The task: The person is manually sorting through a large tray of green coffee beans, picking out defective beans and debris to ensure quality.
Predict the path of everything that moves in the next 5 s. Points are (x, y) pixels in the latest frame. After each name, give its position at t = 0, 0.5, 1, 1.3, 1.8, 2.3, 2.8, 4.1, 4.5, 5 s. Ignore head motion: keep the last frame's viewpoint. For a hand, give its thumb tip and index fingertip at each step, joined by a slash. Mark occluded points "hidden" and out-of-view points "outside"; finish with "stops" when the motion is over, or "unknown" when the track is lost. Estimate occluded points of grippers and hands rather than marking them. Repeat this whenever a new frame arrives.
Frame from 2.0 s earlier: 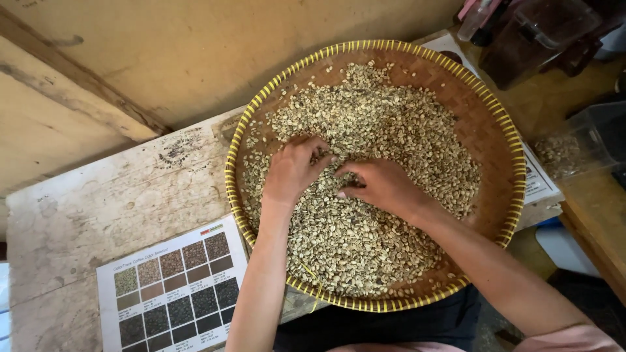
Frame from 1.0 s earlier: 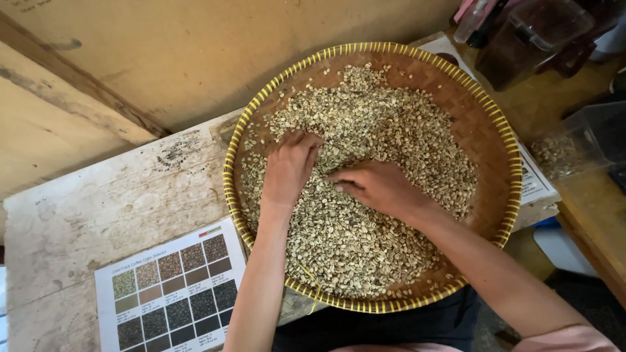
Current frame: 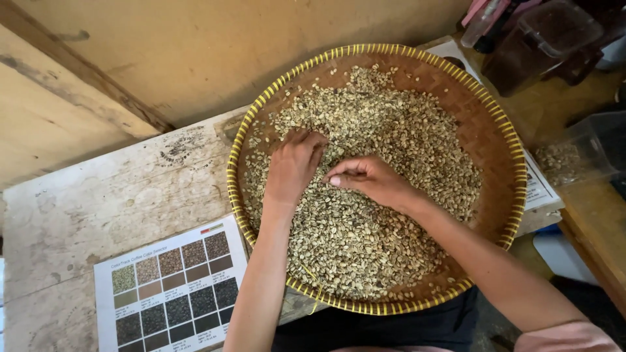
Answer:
left hand: (321, 151)/(324, 145) (323, 152)/(325, 145) (364, 175)/(355, 143) (396, 194)/(386, 146) (320, 157)/(336, 132) (346, 163)/(349, 159) (355, 165)/(359, 161) (326, 152)/(336, 148) (342, 168)/(345, 163) (367, 183)/(361, 171)
right hand: (331, 184)/(325, 184) (344, 175)/(338, 169) (384, 128)/(374, 139) (413, 113)/(411, 136) (394, 130)/(395, 155) (377, 156)/(379, 162) (392, 156)/(398, 161) (380, 158)/(368, 156) (384, 153)/(377, 160) (378, 184)/(379, 178)

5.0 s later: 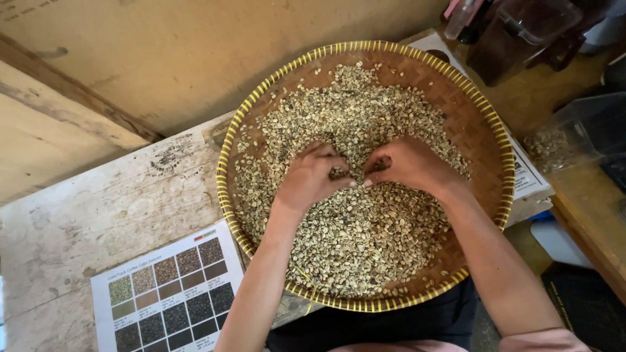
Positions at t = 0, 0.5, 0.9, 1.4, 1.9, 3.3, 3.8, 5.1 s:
left hand: (354, 182)/(348, 170) (340, 166)/(340, 162) (354, 180)/(354, 178) (349, 180)/(350, 177) (354, 182)/(355, 177) (345, 169)/(348, 166) (348, 170)/(349, 163) (368, 197)/(369, 194)
right hand: (365, 182)/(366, 176) (369, 173)/(366, 169) (373, 161)/(372, 159) (373, 162)/(372, 158) (369, 181)/(364, 173) (384, 148)/(386, 167) (383, 143)/(390, 160) (377, 153)/(386, 159)

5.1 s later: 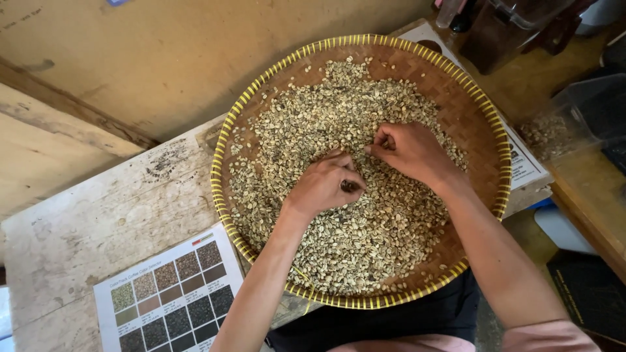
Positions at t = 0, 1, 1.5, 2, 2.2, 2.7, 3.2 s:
small bunch of defective coffee beans: hidden hidden hidden (413, 118) (414, 116) (399, 124) hidden
left hand: (361, 194)/(362, 190) (356, 169)/(355, 162) (343, 156)/(338, 143) (309, 132)/(296, 113) (309, 129)/(295, 113) (321, 131)/(340, 121) (336, 147)/(342, 136)
right hand: (367, 149)/(376, 155) (365, 148)/(357, 165) (382, 130)/(373, 123) (419, 97)/(400, 96) (420, 98)/(403, 96) (407, 105)/(381, 105) (396, 166)/(385, 161)

